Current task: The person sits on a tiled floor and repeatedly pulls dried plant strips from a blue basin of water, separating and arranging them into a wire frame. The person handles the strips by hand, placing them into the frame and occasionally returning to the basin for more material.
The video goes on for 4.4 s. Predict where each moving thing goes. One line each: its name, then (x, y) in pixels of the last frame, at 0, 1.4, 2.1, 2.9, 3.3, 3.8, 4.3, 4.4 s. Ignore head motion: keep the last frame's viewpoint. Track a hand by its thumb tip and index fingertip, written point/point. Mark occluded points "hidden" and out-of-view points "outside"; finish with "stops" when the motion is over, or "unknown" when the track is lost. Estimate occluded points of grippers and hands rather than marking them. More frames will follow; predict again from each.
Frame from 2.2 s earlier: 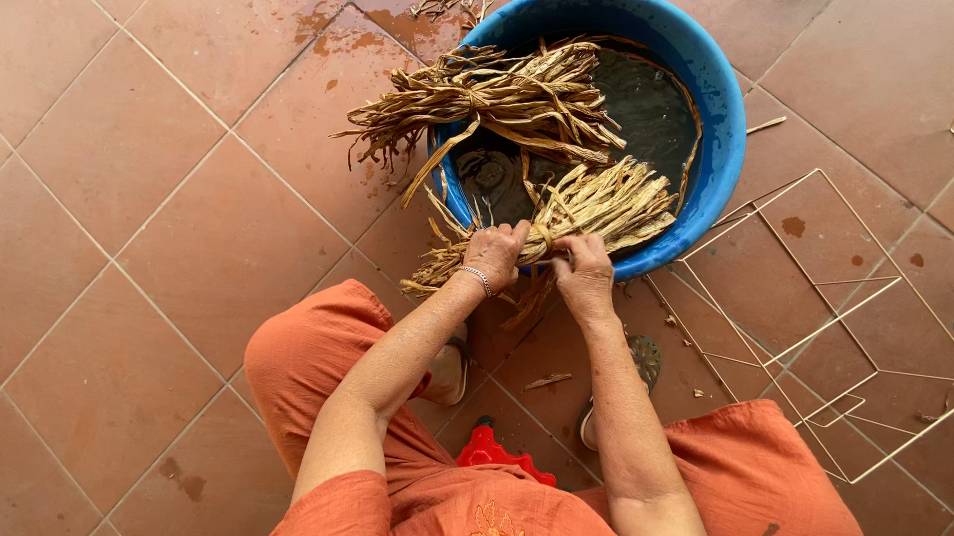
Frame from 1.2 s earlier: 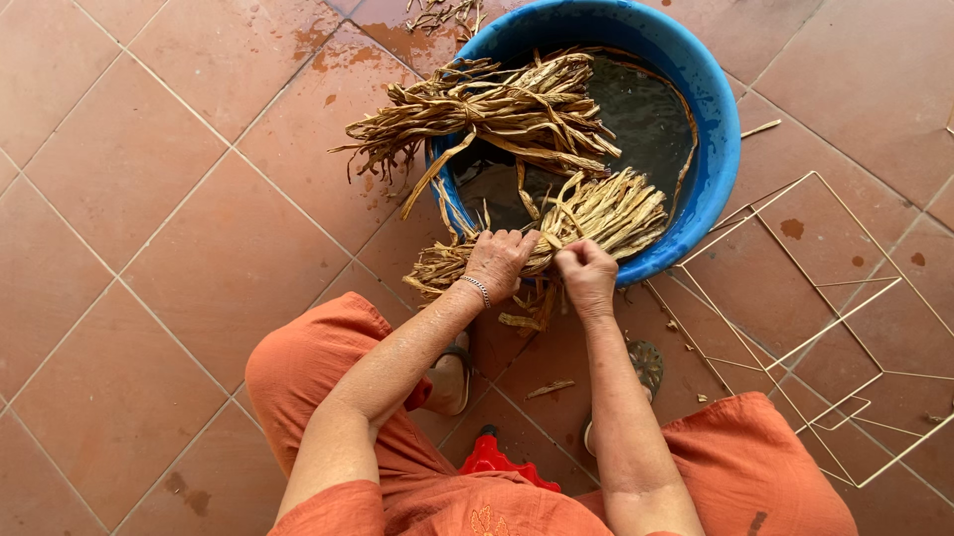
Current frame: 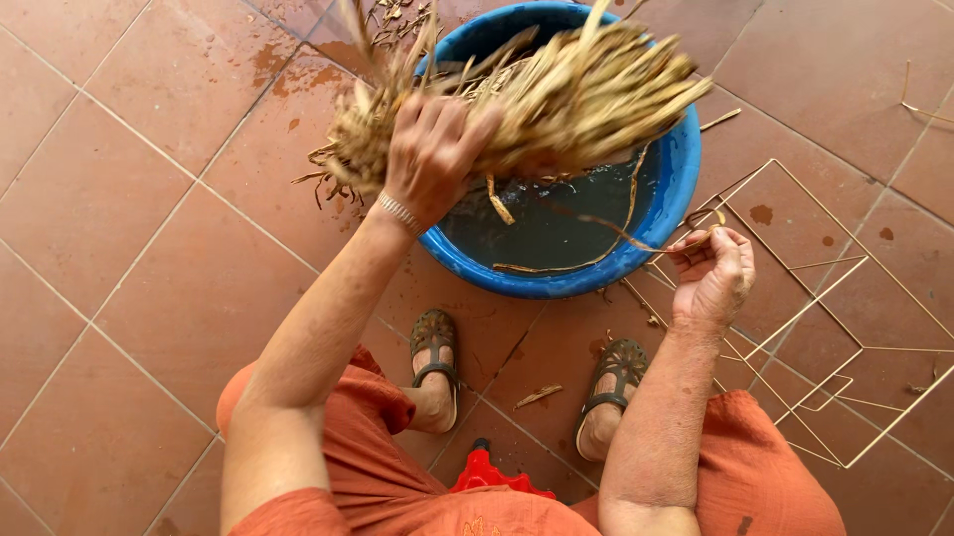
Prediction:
large bundle of pale dried plant strips: (510, 110) (459, 221) stops
small bunch of long brown plant strips: (656, 246) (531, 289) (597, 281) (647, 267) (688, 251) (652, 258) (588, 303) (585, 310)
left hand: (474, 138)/(491, 109) (573, 283)/(571, 269) (644, 199)/(648, 233) (598, 312)/(596, 337) (561, 352)/(560, 370) (500, 335)/(509, 310) (528, 242)/(525, 240) (526, 245)/(523, 243)
right hand: (721, 235)/(720, 231) (632, 225)/(611, 222) (664, 151)/(646, 175) (771, 134)/(749, 150) (860, 124)/(822, 138) (769, 122)/(740, 145) (611, 224)/(610, 227) (609, 228)/(602, 234)

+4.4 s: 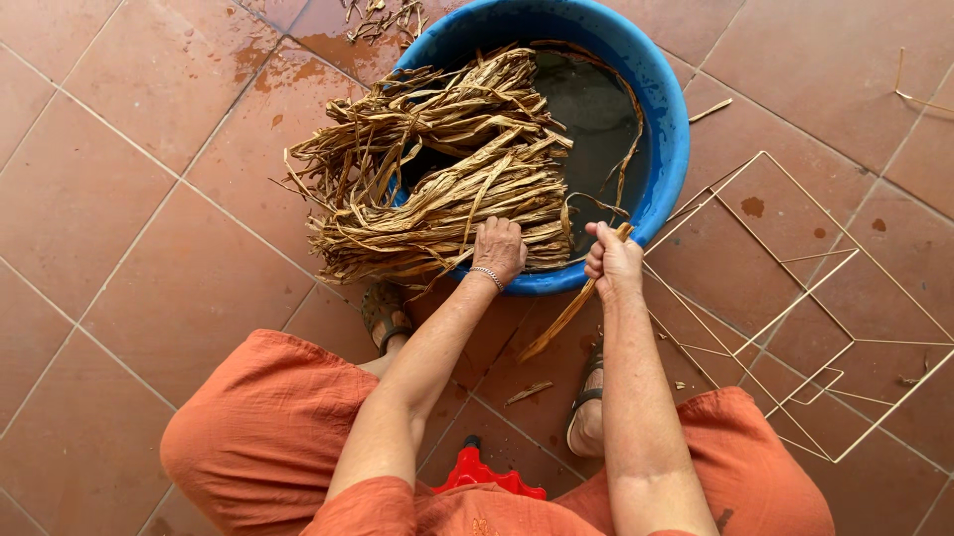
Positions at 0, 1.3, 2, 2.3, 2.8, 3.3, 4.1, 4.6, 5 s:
small bunch of long brown plant strips: (575, 305) (567, 303) (617, 242) (616, 241) (663, 225) (667, 218) (577, 332) (560, 301) (550, 301)
left hand: (516, 241)/(513, 239) (586, 234)/(589, 233) (577, 301)/(577, 309) (564, 307)/(568, 317) (536, 343)/(537, 355) (489, 341)/(493, 335) (499, 252)/(497, 254) (534, 255)/(527, 239) (546, 228)/(551, 227)
right hand: (599, 222)/(592, 228) (602, 196)/(584, 204) (703, 130)/(681, 144) (705, 123)/(686, 135) (813, 100)/(788, 106) (874, 84)/(842, 85) (584, 224)/(578, 234) (556, 219)/(547, 216) (553, 214)/(537, 218)

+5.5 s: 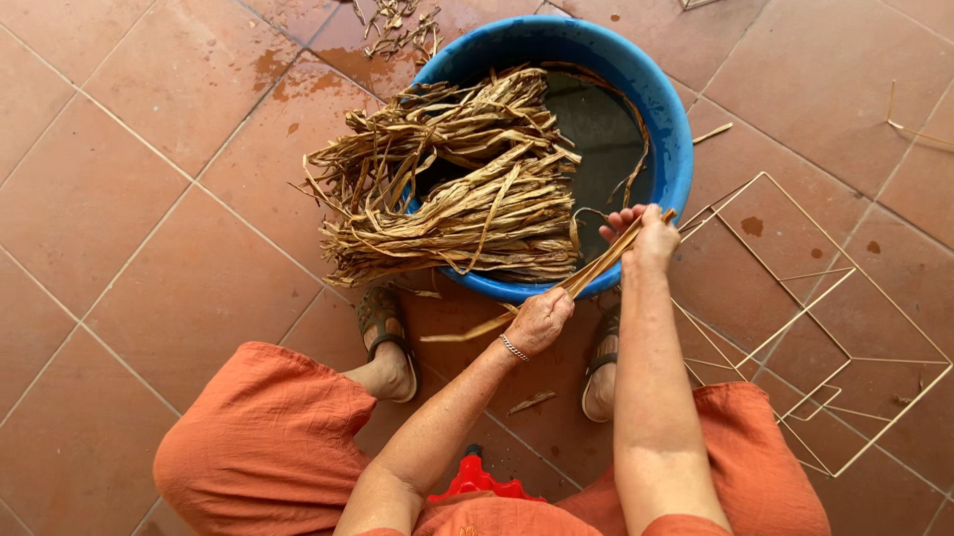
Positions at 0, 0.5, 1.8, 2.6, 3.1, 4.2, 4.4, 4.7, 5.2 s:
small bunch of long brown plant strips: (583, 278) (663, 240) (577, 297) (636, 262) (701, 222) (585, 280) (577, 287) (568, 280) (562, 272)
left hand: (568, 296)/(568, 308) (533, 337)/(531, 348) (561, 268)/(563, 244) (617, 279)/(615, 283) (532, 311)/(530, 314) (518, 262)/(514, 258) (530, 290)/(527, 284) (541, 269)/(540, 255) (553, 238)/(555, 230)
right hand: (652, 207)/(636, 209) (803, 147)/(785, 150) (585, 217)/(581, 215) (714, 185)/(694, 194) (880, 128)/(846, 133) (582, 215)/(571, 232) (569, 225)/(567, 226) (553, 240)/(562, 222) (562, 220)/(548, 219)

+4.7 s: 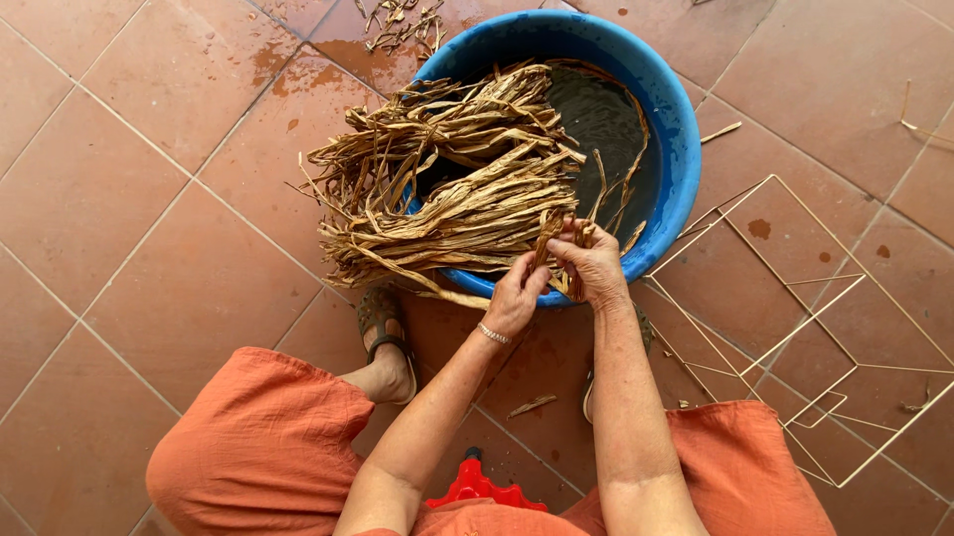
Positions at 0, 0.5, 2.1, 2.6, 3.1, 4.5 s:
small bunch of long brown plant strips: (571, 281) (564, 273) (727, 192) (762, 171) (741, 168) (644, 219)
left hand: (543, 270)/(542, 255) (556, 239)/(558, 231) (571, 310)/(565, 315) (511, 354)/(510, 358) (467, 342)/(465, 310) (499, 238)/(503, 224)
right hand: (556, 241)/(565, 223) (565, 220)/(551, 220) (879, 93)/(869, 92) (908, 85)/(894, 91) (885, 90)/(869, 99) (611, 144)/(606, 148)

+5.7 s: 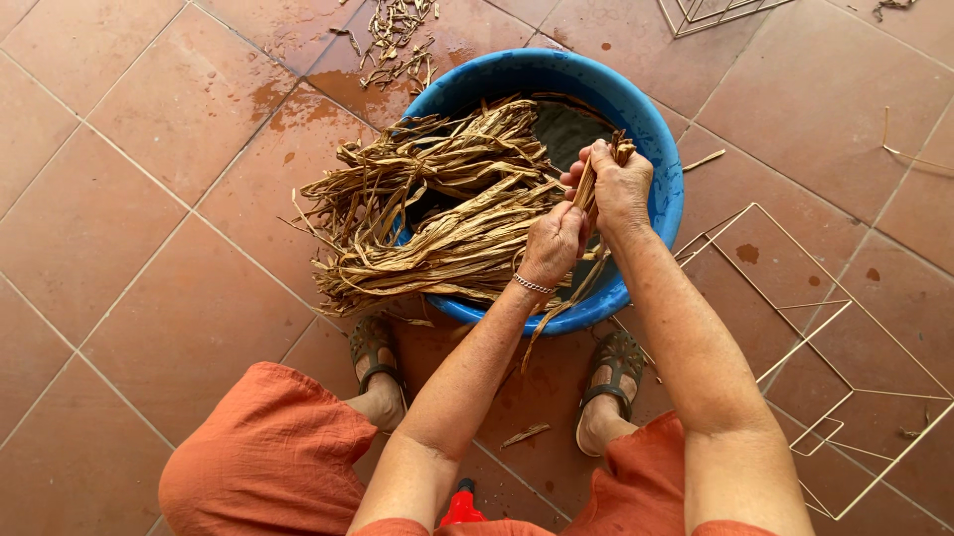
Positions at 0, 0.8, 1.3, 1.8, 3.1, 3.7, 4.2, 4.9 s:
small bunch of long brown plant strips: (586, 231) (674, 215) (709, 192) (649, 205) (584, 248) (621, 214) (691, 210) (704, 183)
left hand: (573, 206)/(585, 221) (559, 334)/(558, 353) (496, 356)/(498, 346) (505, 306)/(503, 304) (573, 192)/(582, 198) (593, 246)/(598, 267) (560, 328)/(560, 343) (502, 289)/(504, 277)
right hand: (597, 144)/(585, 156) (787, 118)/(768, 124) (870, 104)/(840, 105) (681, 112)/(672, 114) (577, 170)/(566, 177) (654, 121)/(642, 131) (799, 111)/(779, 116) (825, 103)/(798, 94)

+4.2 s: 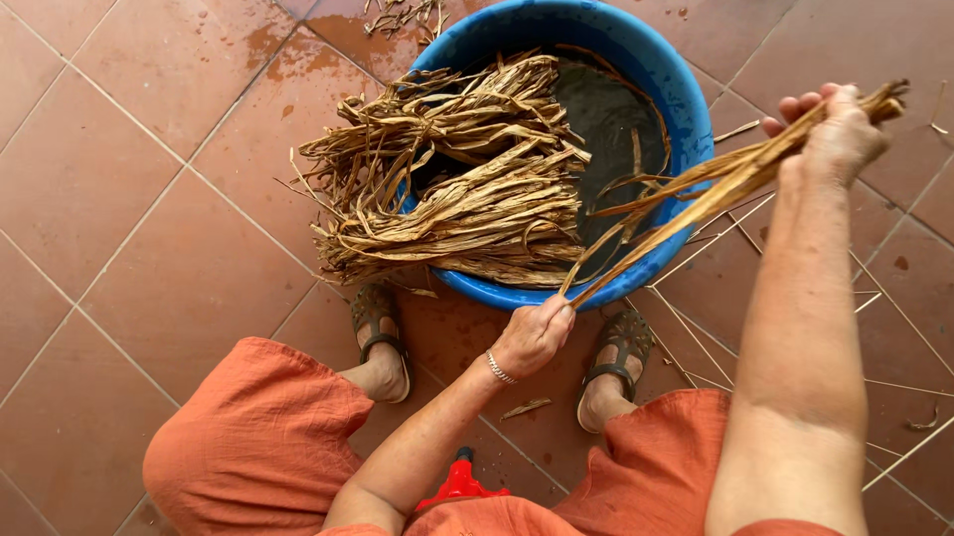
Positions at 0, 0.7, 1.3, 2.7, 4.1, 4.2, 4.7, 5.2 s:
small bunch of long brown plant strips: (715, 188) (733, 158) (642, 211) (684, 178) (606, 225) (598, 229) (609, 201) (678, 197)
left hand: (568, 306)/(566, 321) (508, 261)/(511, 248) (499, 251)/(494, 251) (552, 281)/(552, 290) (580, 203)/(580, 195) (583, 185)/(594, 192) (590, 188)/(591, 202) (566, 272)/(563, 284)
right hand: (847, 81)/(823, 86) (884, 73)/(852, 62) (639, 126)/(653, 118) (793, 82)/(779, 91) (593, 160)/(584, 164) (586, 168)/(577, 171) (619, 126)/(614, 133) (773, 91)/(771, 97)

